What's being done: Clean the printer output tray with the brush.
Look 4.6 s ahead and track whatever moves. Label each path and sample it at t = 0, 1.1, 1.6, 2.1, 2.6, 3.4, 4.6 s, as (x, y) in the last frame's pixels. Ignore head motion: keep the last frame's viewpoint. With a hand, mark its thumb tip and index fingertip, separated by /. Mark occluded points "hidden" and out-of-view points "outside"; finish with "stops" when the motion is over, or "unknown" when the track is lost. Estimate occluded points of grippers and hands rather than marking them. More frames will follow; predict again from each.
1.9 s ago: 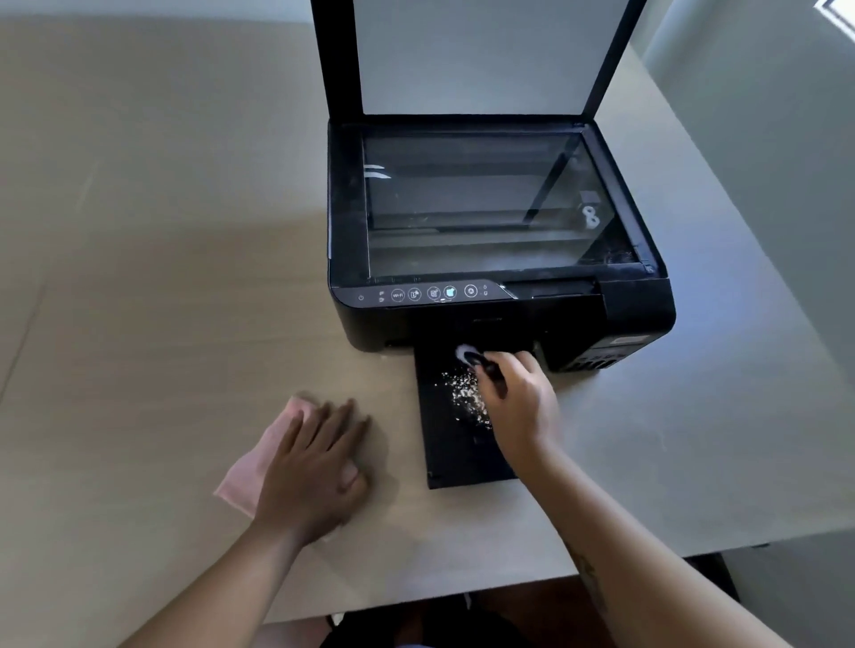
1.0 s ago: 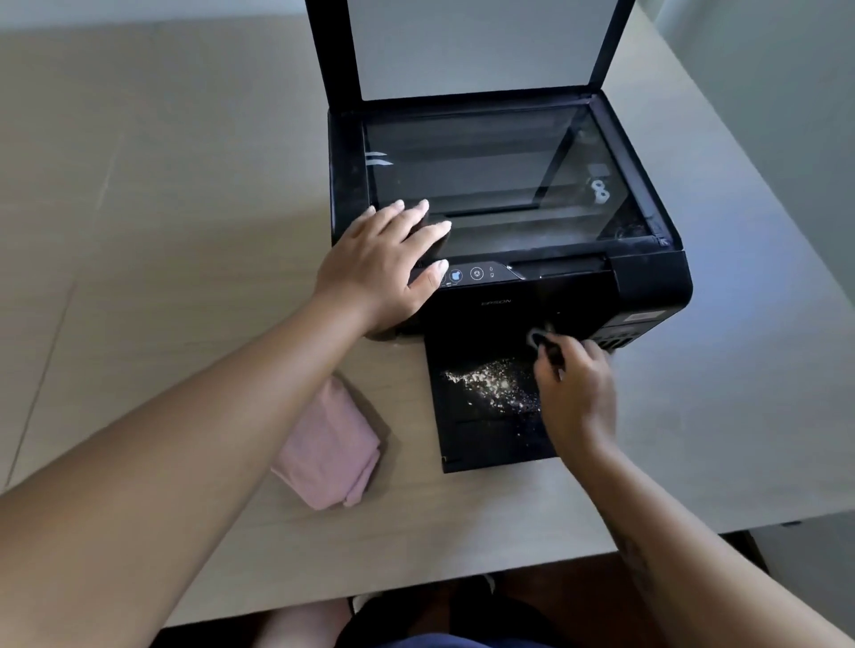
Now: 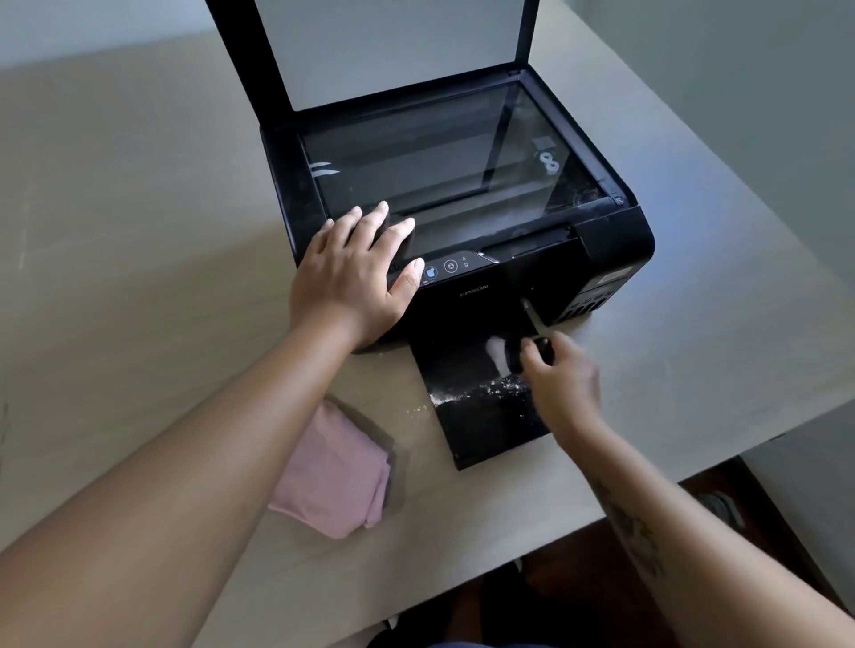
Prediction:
small black brush with white bristles: (516, 354) (449, 404) (526, 392) (510, 432) (488, 404) (489, 328) (451, 397)
right hand: (529, 338)/(535, 362) (452, 413)/(455, 408) (525, 404)/(524, 388) (503, 442)/(506, 446) (492, 398)/(490, 391) (492, 326)/(491, 314) (466, 400)/(455, 386)

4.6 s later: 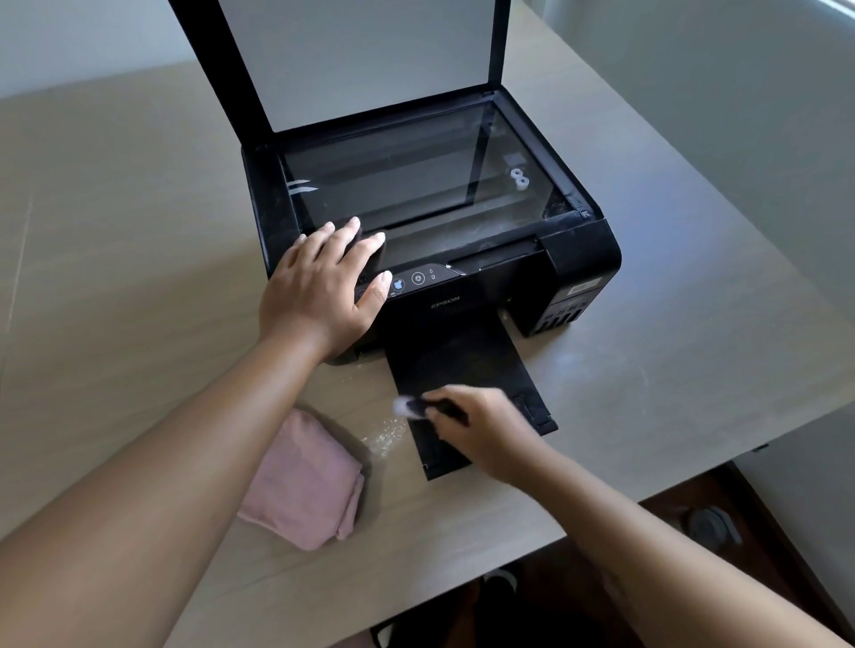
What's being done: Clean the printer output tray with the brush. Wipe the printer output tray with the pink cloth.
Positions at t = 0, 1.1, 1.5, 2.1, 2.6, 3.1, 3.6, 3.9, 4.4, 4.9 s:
small black brush with white bristles: (422, 408) (473, 413) (474, 442) (462, 415) (344, 403) (282, 383) stops
pink cloth: (302, 481) (302, 481) (302, 481) (302, 481) (302, 481) (302, 481) (285, 488) (380, 402) (421, 382) (472, 373)
left hand: (382, 275)/(374, 235) (381, 275)/(373, 233) (382, 276)/(374, 236) (342, 280)/(335, 233) (254, 425)/(241, 371) (208, 511)/(197, 473) (203, 468)/(202, 434) (278, 327)/(272, 278) (347, 271)/(343, 229) (346, 270)/(345, 229)
right hand: (434, 411)/(424, 397) (484, 431)/(468, 404) (486, 463)/(475, 440) (463, 438)/(450, 408) (349, 428)/(334, 407) (295, 412)/(285, 372) (305, 533)/(279, 499) (398, 439)/(365, 400) (426, 408)/(421, 397) (475, 396)/(460, 372)

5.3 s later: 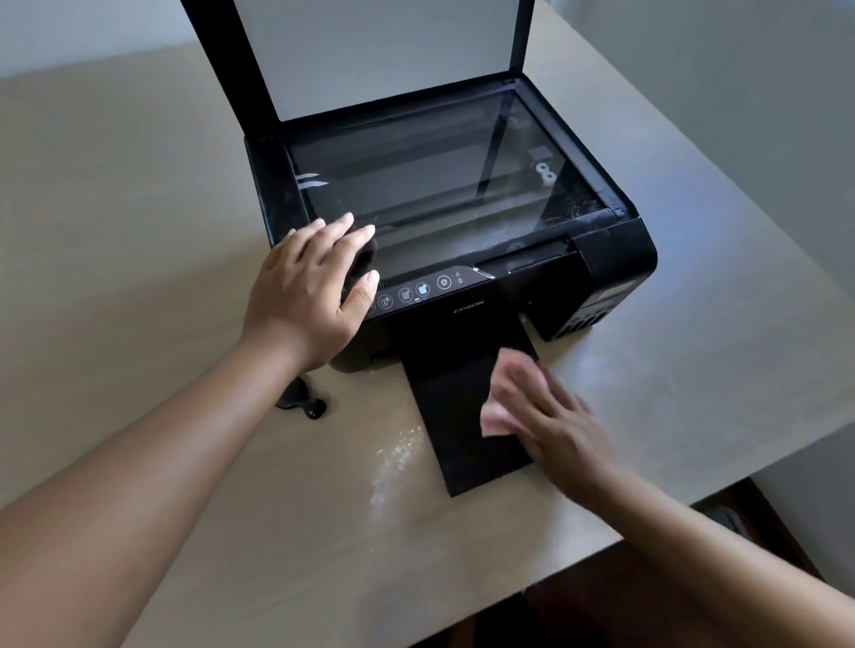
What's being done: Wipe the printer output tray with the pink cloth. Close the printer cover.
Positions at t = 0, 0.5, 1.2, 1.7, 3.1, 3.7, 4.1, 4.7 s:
pink cloth: (512, 393) (498, 344) (441, 417) (413, 408) (502, 414) (298, 522) (118, 603) (122, 592)
left hand: (368, 274)/(364, 230) (370, 276)/(366, 234) (370, 277)/(366, 237) (371, 276)/(367, 236) (458, 388)/(450, 352) (228, 512)/(227, 512) (55, 578)/(58, 564) (148, 601)/(103, 555)
right hand: (520, 428)/(498, 390) (503, 378)/(497, 341) (463, 443)/(430, 421) (430, 439)/(402, 415) (526, 382)/(524, 382) (323, 440)/(326, 445) (171, 516)/(170, 523) (169, 574)/(172, 505)

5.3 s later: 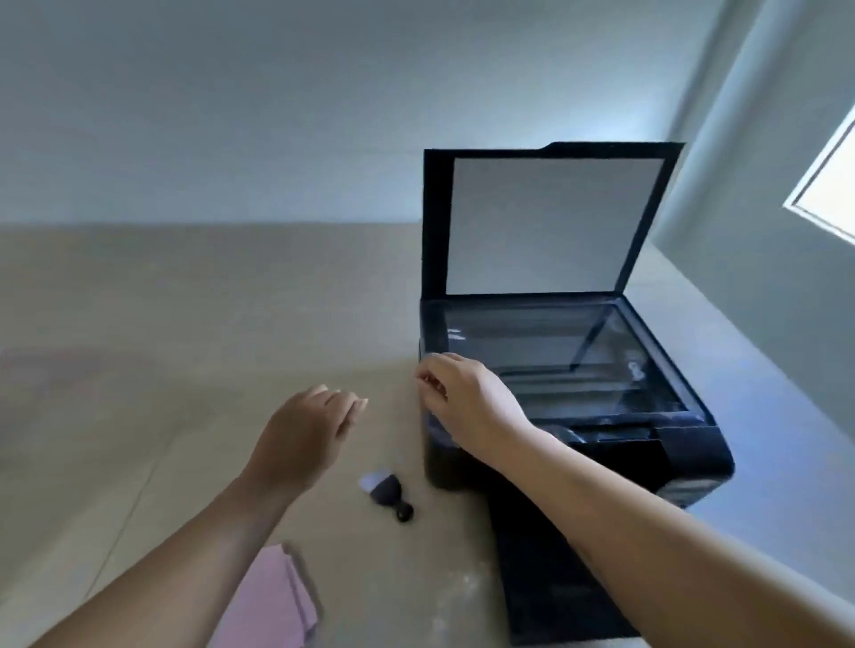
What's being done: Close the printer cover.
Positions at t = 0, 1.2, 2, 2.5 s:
printer scanner cover: (545, 222) (606, 198) (605, 335) (593, 349)
left hand: (356, 400)/(339, 422) (549, 153)/(522, 152) (552, 391)/(529, 368) (550, 385)/(524, 351)
right hand: (419, 377)/(422, 383) (661, 149)/(654, 143) (681, 392)/(658, 370) (633, 387)/(625, 353)

